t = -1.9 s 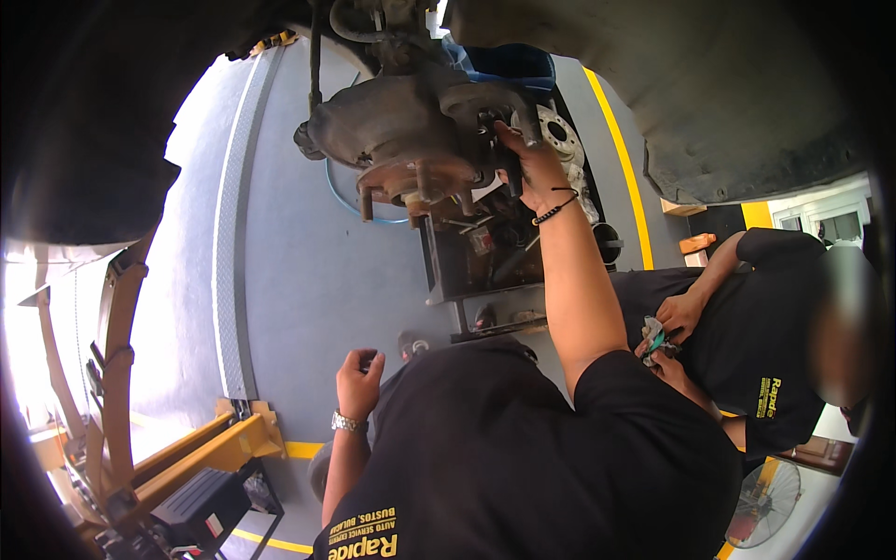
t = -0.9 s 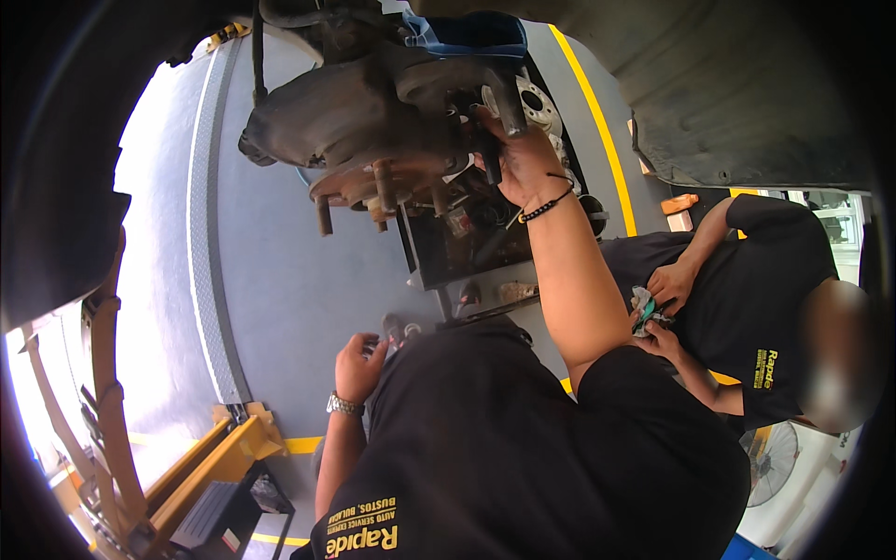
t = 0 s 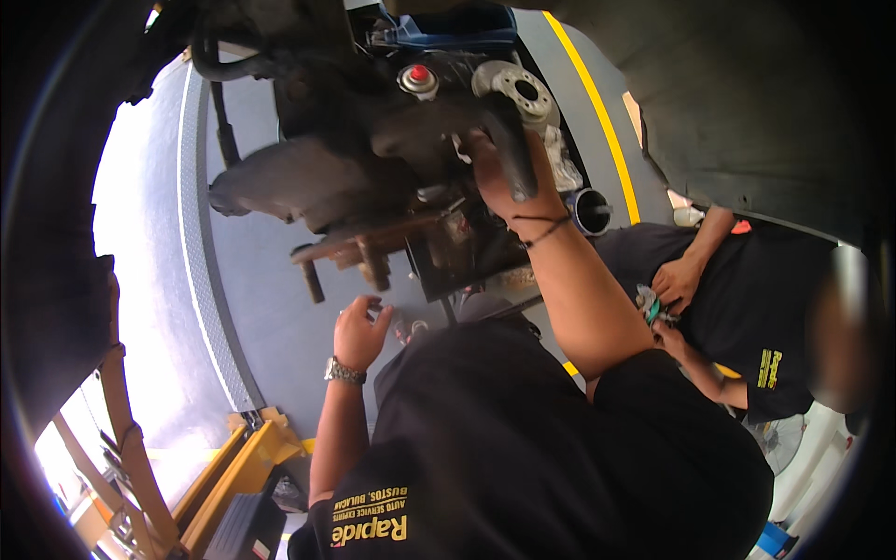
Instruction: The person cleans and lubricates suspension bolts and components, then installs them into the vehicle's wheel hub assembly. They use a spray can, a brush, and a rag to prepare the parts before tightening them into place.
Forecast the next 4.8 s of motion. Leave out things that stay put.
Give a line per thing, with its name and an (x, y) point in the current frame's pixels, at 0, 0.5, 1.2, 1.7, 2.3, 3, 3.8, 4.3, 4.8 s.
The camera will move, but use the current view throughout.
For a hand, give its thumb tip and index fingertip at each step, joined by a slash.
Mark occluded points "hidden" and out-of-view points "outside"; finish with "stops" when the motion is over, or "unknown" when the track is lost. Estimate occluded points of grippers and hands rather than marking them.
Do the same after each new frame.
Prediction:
silver combination wrench: hidden (518, 212) (518, 212) (518, 212) (497, 196) hidden hidden hidden hidden
left hand: (389, 310)/(377, 303) (414, 353)/(402, 337) (424, 337)/(411, 323) (430, 335)/(412, 323) (460, 308)/(448, 288) (406, 370)/(396, 353) (379, 356)/(367, 332) (331, 314)/(271, 297) (409, 214)/(381, 145)
right hand: (463, 129)/(465, 137) (501, 229)/(495, 254) (439, 199)/(448, 187) (461, 197)/(467, 197) (533, 194)/(519, 186) (446, 106)/(435, 103) (449, 122)/(448, 122) (463, 123)/(458, 112) (465, 130)/(451, 109)

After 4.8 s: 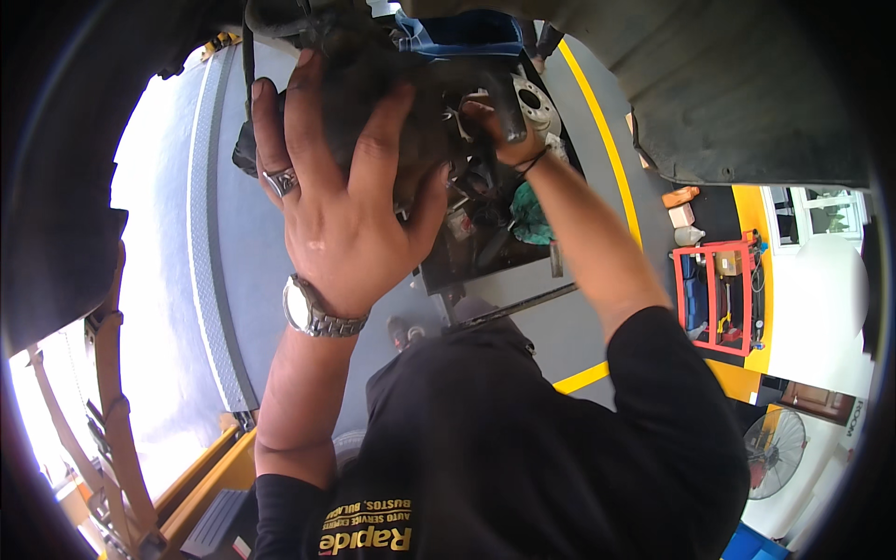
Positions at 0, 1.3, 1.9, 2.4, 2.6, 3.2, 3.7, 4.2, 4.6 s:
left hand: (422, 161)/(407, 85) (440, 178)/(427, 85) (432, 173)/(420, 81) (436, 166)/(422, 75) (438, 166)/(423, 76) (444, 159)/(435, 71) (427, 155)/(414, 75) (427, 157)/(428, 78) (431, 158)/(418, 79)
right hand: (472, 109)/(460, 94) (474, 107)/(471, 106) (465, 106)/(460, 97) (468, 100)/(466, 93) (465, 103)/(461, 99) (460, 105)/(460, 102) (455, 108)/(456, 95) (466, 87)/(468, 66) (462, 107)/(468, 92)

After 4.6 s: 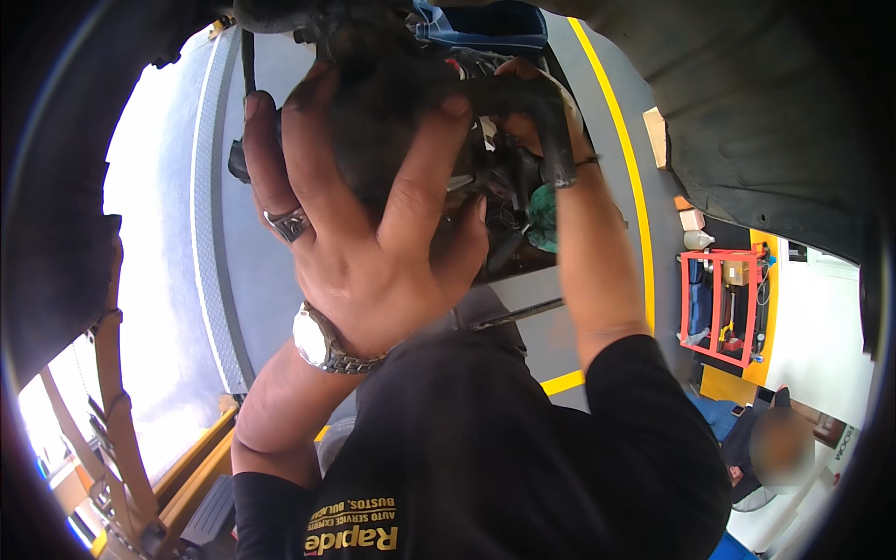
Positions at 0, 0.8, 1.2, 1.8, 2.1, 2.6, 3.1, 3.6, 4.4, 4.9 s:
left hand: (452, 189)/(445, 100) (450, 176)/(433, 81) (467, 238)/(479, 204) (486, 112)/(466, 103) (469, 123)/(447, 113) (461, 114)/(439, 98) (457, 123)/(430, 113) (434, 112)/(406, 110) (420, 103)/(385, 96) (422, 87)/(390, 86)
right hand: (485, 110)/(491, 92) (487, 95)/(484, 91) (494, 89)/(489, 122) (482, 104)/(475, 119) (473, 117)/(466, 129) (485, 115)/(473, 107) (461, 100)/(449, 123) (468, 99)/(459, 117) (460, 97)/(445, 96) (443, 96)/(433, 106)

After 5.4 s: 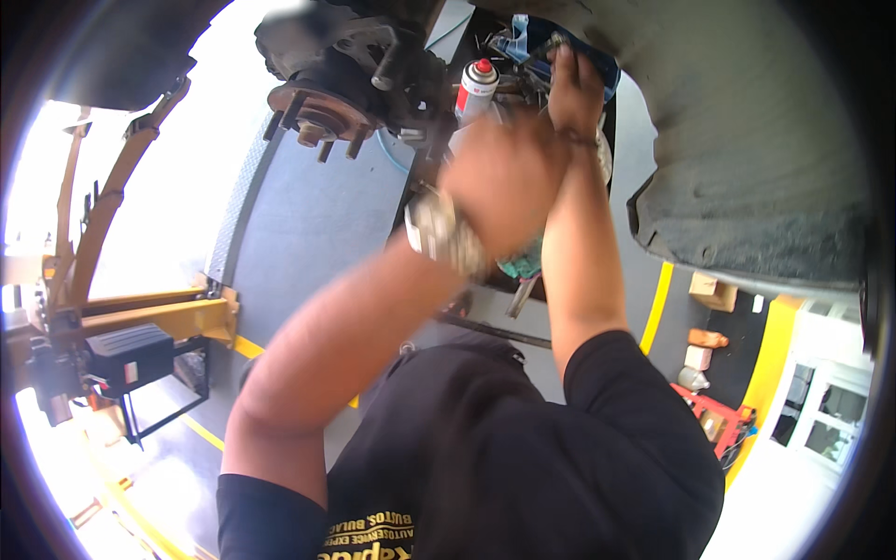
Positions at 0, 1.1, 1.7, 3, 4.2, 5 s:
green multicolored rag: (522, 260) (522, 260) (549, 241) (486, 262) (480, 234) (480, 234)
metal caliper slide pin bolt: (554, 45) (576, 342) (591, 330) (578, 275) (531, 245) (536, 265)
silver combination wrench: hidden hidden hidden (558, 342) (511, 314) (551, 340)
left hand: (535, 168)/(530, 152) (400, 288)/(410, 273) (522, 266)/(521, 257) (429, 230)/(477, 216) (485, 274)/(485, 253) (486, 283)/(481, 251)
right hand: (559, 52)/(551, 58) (600, 350)/(620, 327) (610, 346)/(625, 326) (614, 309)/(626, 265) (566, 271)/(567, 241) (602, 266)/(580, 234)

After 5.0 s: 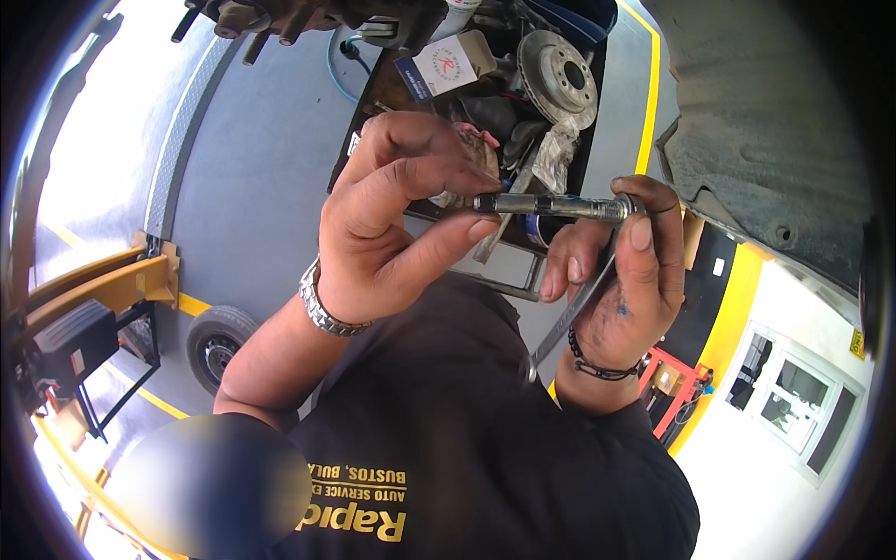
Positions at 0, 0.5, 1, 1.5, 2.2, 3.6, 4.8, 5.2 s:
green multicolored rag: (473, 154) (467, 163) (495, 172) (511, 154) (528, 197) (461, 213) (554, 259) (533, 386)
metal caliper slide pin bolt: (554, 206) (553, 187) (570, 187) hidden hidden (529, 190) hidden (596, 360)
silver combination wrench: (571, 311) (552, 267) (538, 256) (509, 263) hidden hidden (552, 350) (608, 325)
left hand: (479, 226)/(476, 181) (459, 170)/(453, 159) (478, 170)/(488, 161) (541, 176)/(540, 139) (500, 158)/(537, 160) (466, 163)/(481, 180) (531, 277)/(533, 252) (560, 376)/(547, 374)
right hand: (651, 220)/(615, 172) (584, 205)/(589, 182) (596, 213)/(601, 188) (567, 162)/(569, 148) (532, 246)/(561, 242) (523, 189)/(521, 158) (567, 252)/(566, 208) (581, 373)/(588, 376)

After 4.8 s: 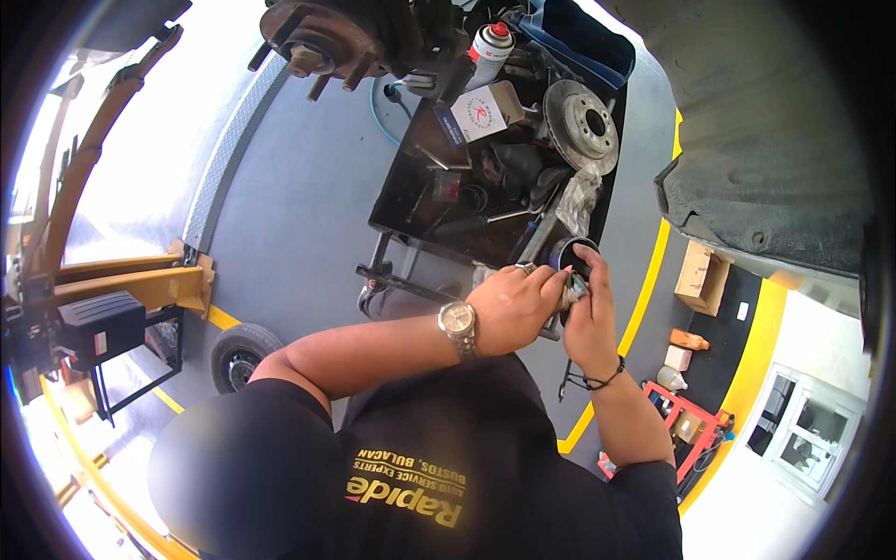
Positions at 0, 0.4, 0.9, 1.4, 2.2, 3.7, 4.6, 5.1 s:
green multicolored rag: (567, 288) (538, 395) (448, 188) (458, 165) (453, 187) stops
metal caliper slide pin bolt: hidden (602, 379) (505, 254) (448, 191) (450, 173) hidden hidden hidden
silver combination wrench: (566, 378) (614, 347) (536, 214) (522, 213) (504, 212) hidden hidden hidden
dark brake caliper: hidden hidden hidden hidden (427, 47) (427, 47) (440, 50) (486, 4)
left hand: (549, 310)/(551, 287) (568, 394)/(557, 394) (452, 208)/(443, 188) (453, 206)/(451, 206) (441, 190)/(439, 177) outside (257, 60)/outside (238, 66)/outside
right hand: (583, 287)/(582, 245) (589, 393)/(594, 392) (545, 206)/(540, 205) (523, 179)/(520, 183) (489, 254)/(508, 244) (477, 95)/(463, 85) (435, 82)/(470, 26) (453, 31)/outside

